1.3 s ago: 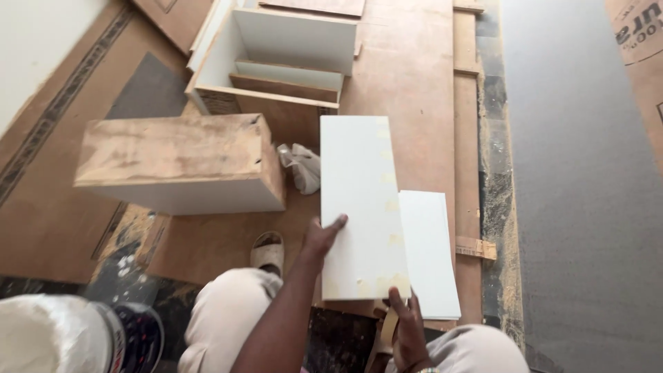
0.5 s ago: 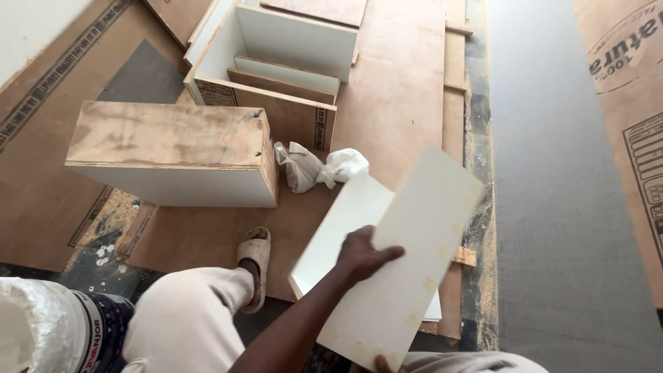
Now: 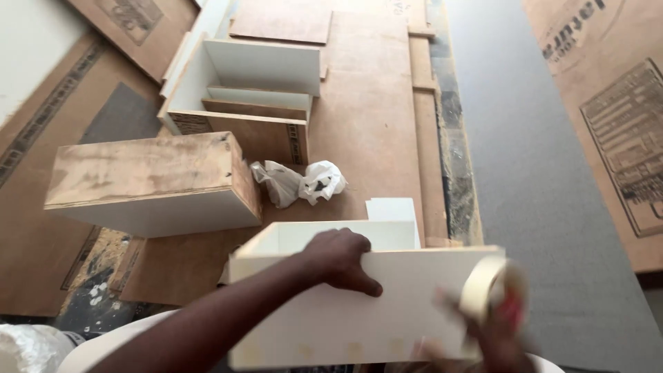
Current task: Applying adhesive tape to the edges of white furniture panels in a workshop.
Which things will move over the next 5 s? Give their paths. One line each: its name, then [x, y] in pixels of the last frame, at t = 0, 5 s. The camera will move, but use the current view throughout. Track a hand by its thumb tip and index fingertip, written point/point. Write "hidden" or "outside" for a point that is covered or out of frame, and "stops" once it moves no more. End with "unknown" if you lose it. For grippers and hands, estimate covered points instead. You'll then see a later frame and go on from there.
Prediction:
crumpled white plastic bags: [298, 182] outside
left hand: [380, 291]/[360, 259] outside

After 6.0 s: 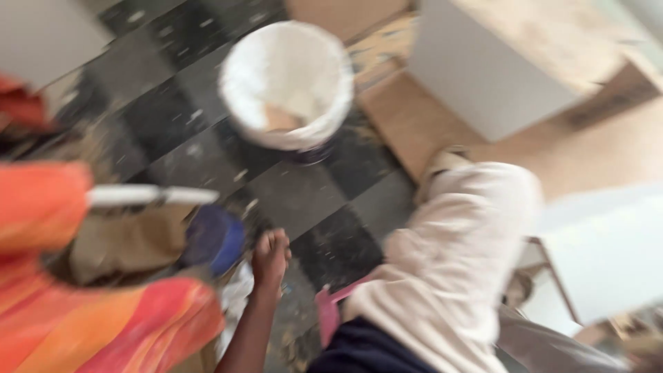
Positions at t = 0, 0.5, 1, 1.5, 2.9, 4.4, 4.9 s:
white laminated drawer box: [601, 264] [627, 256] [638, 257] [655, 243] outside stops
roll of masking tape: hidden hidden hidden hidden [599, 316] outside [599, 368]
left hand: [286, 235]/[288, 237] [554, 240]/[503, 210] [544, 263]/[522, 245] [545, 252]/[522, 235] [593, 284]/[568, 244] outside/[616, 360] [584, 359]/[592, 351]
right hand: [649, 322]/[654, 318] [655, 293]/[642, 302] [653, 297]/[639, 308] outside/[657, 277] [583, 324]/[645, 309] outside/[655, 353] [540, 371]/[619, 346]

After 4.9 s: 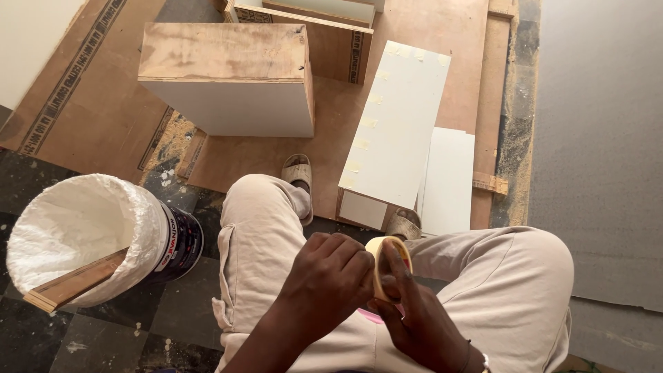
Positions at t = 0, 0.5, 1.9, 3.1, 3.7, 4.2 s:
roll of masking tape: [388, 268] [374, 273] [336, 238] [366, 238] [357, 225] [351, 241]
left hand: [371, 275]/[366, 267] [362, 268]/[356, 257] [357, 191]/[351, 185] [354, 194]/[359, 186] [368, 203]/[361, 201] [379, 194]/[372, 190]
right hand: [375, 301]/[392, 240] [365, 296]/[388, 238] [347, 208]/[341, 214] [361, 232]/[376, 221] [362, 213]/[376, 202] [365, 218]/[362, 224]

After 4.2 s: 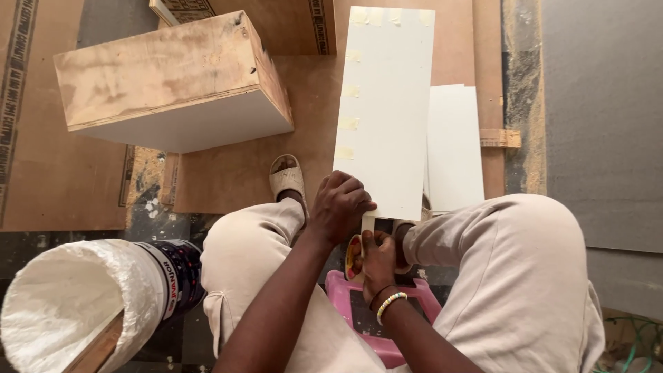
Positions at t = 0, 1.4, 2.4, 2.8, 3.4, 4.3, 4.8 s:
white laminated drawer box: [383, 112] [388, 113] [387, 106] [389, 111] [377, 111] [372, 115] [371, 119]
roll of masking tape: [355, 258] [365, 266] [380, 259] [382, 243] [379, 253] [418, 267] [464, 193]
left hand: [375, 205]/[366, 202] [372, 199]/[384, 178] [409, 207]/[395, 205] [405, 210]/[390, 191] [403, 208]/[410, 178] [405, 198]/[407, 185] [342, 216]/[307, 195]
right hand: [365, 229]/[365, 234] [362, 253]/[369, 243] [392, 233]/[389, 233] [393, 221]/[390, 227] [388, 220]/[388, 217] [413, 248]/[417, 243] [422, 179]/[441, 160]

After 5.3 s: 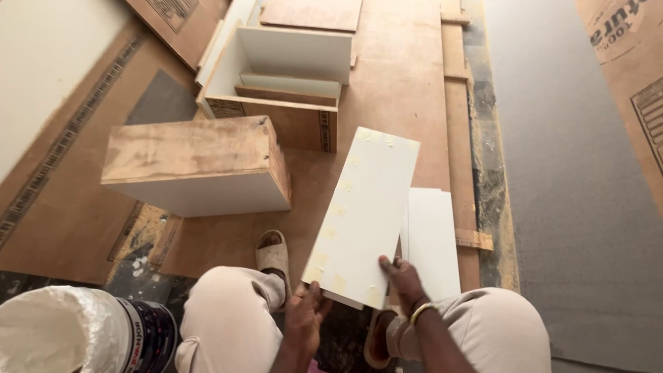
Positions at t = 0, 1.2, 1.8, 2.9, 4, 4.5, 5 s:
white laminated drawer box: [363, 214] [357, 217] [353, 213] [368, 209] [369, 209] [373, 206] [367, 210]
roll of masking tape: [397, 271] [344, 357] [336, 324] hidden [366, 301] [361, 292] [370, 302]
left hand: [317, 277]/[322, 275] [329, 331]/[331, 325] [309, 276]/[302, 279] [329, 279]/[322, 255] [351, 268]/[341, 271] [349, 261]/[324, 251] [352, 268]/[342, 239]
right hand: [378, 254]/[381, 259] [340, 362]/[350, 300] [330, 297]/[333, 294] [336, 299]/[339, 294] [359, 283]/[362, 269] [354, 277]/[354, 279] [355, 281]/[355, 274]

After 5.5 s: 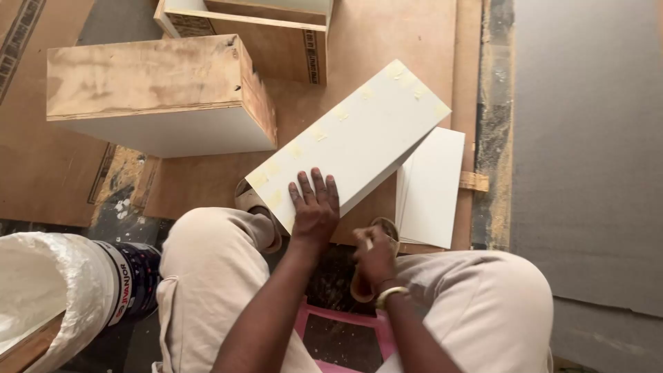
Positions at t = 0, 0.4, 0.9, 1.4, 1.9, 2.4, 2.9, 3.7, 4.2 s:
white laminated drawer box: [348, 149] [351, 166] [351, 179] [349, 184] [353, 182] [350, 179] [344, 178] stops
roll of masking tape: [366, 255] [396, 251] [354, 266] [342, 264] [345, 258] [349, 259] [372, 247] [371, 248] [369, 255]
left hand: [325, 198]/[324, 175] [311, 207]/[317, 182] [293, 227]/[298, 195] [342, 222]/[332, 222] [342, 213]/[321, 196] [347, 219]/[347, 189] [340, 210]/[348, 182] [375, 202]/[361, 198] [379, 218]/[375, 202]
right hand: [360, 239]/[364, 239] [393, 240]/[397, 229] [351, 262]/[370, 226] [344, 241]/[351, 228] [344, 232]/[341, 239] [346, 233]/[344, 229] [368, 244]/[378, 228] [373, 224]/[372, 223] [373, 219]/[367, 221]

